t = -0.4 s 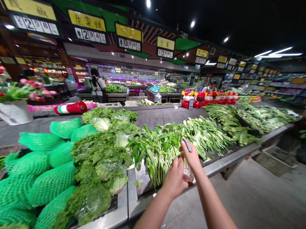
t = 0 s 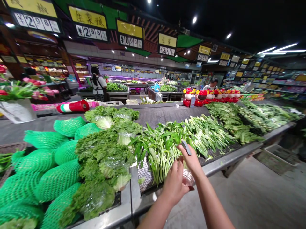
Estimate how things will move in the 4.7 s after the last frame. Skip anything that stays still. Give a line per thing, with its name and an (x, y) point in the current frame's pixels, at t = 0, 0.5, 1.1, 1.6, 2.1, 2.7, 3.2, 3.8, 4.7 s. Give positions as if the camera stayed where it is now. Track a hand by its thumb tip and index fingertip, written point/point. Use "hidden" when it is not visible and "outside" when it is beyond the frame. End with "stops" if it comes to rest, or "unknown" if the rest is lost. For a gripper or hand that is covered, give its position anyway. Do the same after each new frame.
clear spray bottle with grey nozzle: (187, 172) (188, 178) (178, 186) (166, 190) (156, 194) (150, 204) (161, 217) outside (183, 194)
left hand: (191, 189)/(183, 159) (192, 200)/(183, 167) (183, 209)/(175, 172) (170, 214)/(164, 174) (159, 218)/(155, 176) outside/(148, 187) outside/(159, 197) outside/(166, 211) (191, 216)/(179, 177)
right hand: (180, 146)/(179, 145) (182, 151)/(181, 156) (174, 156)/(171, 161) (162, 158)/(161, 162) (154, 162)/(153, 166) (146, 172)/(146, 174) (158, 180)/(156, 186) (164, 192)/(164, 202) (176, 163)/(174, 159)

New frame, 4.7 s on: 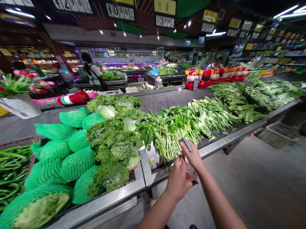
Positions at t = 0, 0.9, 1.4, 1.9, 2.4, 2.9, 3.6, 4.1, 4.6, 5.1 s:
clear spray bottle with grey nozzle: (189, 167) (201, 145) (207, 151) (221, 166) (238, 167) (237, 153) (223, 132) (222, 132) (228, 133) (239, 128)
left hand: (196, 184)/(185, 154) (206, 158)/(198, 133) (212, 167)/(203, 140) (229, 187)/(215, 156) (246, 184)/(231, 154) (244, 170)/(231, 142) (224, 145)/(215, 126) (224, 147)/(217, 129) (230, 147)/(222, 129) (240, 142)/(232, 123)
right hand: (181, 143)/(180, 140) (195, 121)/(192, 127) (202, 127)/(199, 133) (214, 142)/(209, 146) (228, 142)/(223, 144) (230, 131)/(223, 132) (217, 114)/(215, 119) (218, 115)/(215, 117) (223, 116)/(220, 117) (236, 110)/(231, 114)

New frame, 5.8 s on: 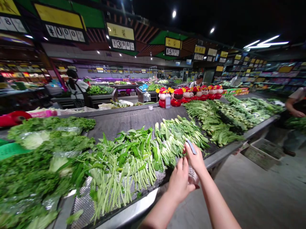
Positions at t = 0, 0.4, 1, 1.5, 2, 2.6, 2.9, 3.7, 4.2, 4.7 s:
clear spray bottle with grey nozzle: (192, 170) (193, 182) (196, 194) (210, 199) (220, 194) (212, 171) (204, 158) (208, 149) (216, 145) (222, 143)
left hand: (197, 189)/(187, 157) (199, 205)/(188, 171) (203, 215)/(189, 180) (219, 223)/(203, 182) (230, 218)/(211, 179) (218, 186)/(206, 160) (207, 171)/(199, 150) (210, 160)/(201, 141) (220, 157)/(209, 138) (227, 154)/(215, 135)
right hand: (186, 144)/(184, 149) (187, 157)/(183, 156) (186, 165)/(184, 161) (200, 167)/(197, 171) (208, 165)/(204, 167) (203, 148)/(199, 148) (198, 138)/(194, 139) (201, 129)/(200, 134) (209, 127)/(206, 131) (214, 126)/(212, 131)

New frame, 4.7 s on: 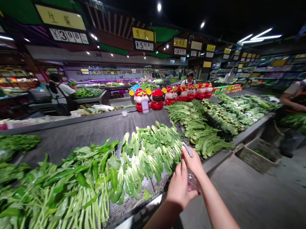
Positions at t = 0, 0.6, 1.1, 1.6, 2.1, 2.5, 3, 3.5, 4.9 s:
clear spray bottle with grey nozzle: (191, 176) (204, 168) (217, 178) (219, 180) (218, 185) (221, 189) (221, 192) (222, 195) (203, 165)
left hand: (198, 195)/(184, 161) (212, 188)/(197, 154) (231, 204)/(208, 165) (234, 206)/(209, 166) (234, 212)/(210, 171) (241, 215)/(213, 175) (240, 220)/(213, 178) (244, 220)/(219, 181) (215, 183)/(199, 151)
right hand: (183, 148)/(182, 154) (195, 142)/(191, 145) (205, 158)/(201, 148) (208, 156)/(203, 152) (206, 161)/(201, 159) (209, 163)/(205, 168) (209, 165)/(208, 171) (209, 168)/(208, 174) (194, 140)/(190, 141)

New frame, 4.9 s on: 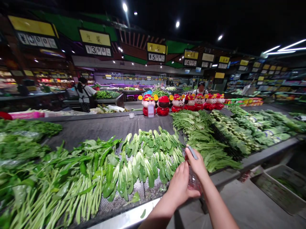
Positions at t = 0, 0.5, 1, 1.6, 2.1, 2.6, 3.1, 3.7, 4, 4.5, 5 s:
clear spray bottle with grey nozzle: (192, 177) (179, 180) (167, 188) (156, 197) (150, 219) outside outside outside outside outside outside
left hand: (202, 199)/(191, 161) (188, 203)/(179, 165) (174, 213)/(168, 171) (161, 227)/(158, 179) outside/(155, 198) outside/(153, 222) outside/(161, 225) outside/(155, 226) unknown
right hand: (187, 149)/(184, 150) (174, 151)/(173, 155) (162, 157)/(162, 161) (153, 165)/(153, 168) (154, 179)/(154, 187) (154, 199)/(154, 209) (158, 198)/(160, 198) (151, 204)/(154, 195) (143, 206)/(146, 196) (142, 201)/(143, 203) (120, 200)/(123, 199)

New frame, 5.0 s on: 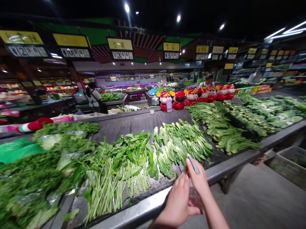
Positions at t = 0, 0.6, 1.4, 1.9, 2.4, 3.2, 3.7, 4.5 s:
clear spray bottle with grey nozzle: (193, 190) (182, 176) (168, 173) (159, 175) (154, 186) (147, 210) outside outside
left hand: (201, 218)/(190, 174) (190, 198)/(182, 164) (176, 190)/(169, 161) (167, 191)/(158, 162) (161, 205)/(155, 173) outside/(150, 194) outside/(151, 213) outside/(157, 216)
right hand: (188, 160)/(185, 162) (176, 149)/(176, 155) (162, 146)/(163, 153) (151, 148)/(153, 155) (147, 158)/(149, 165) (144, 176)/(146, 178) (147, 191)/(148, 192) (150, 194)/(152, 192)

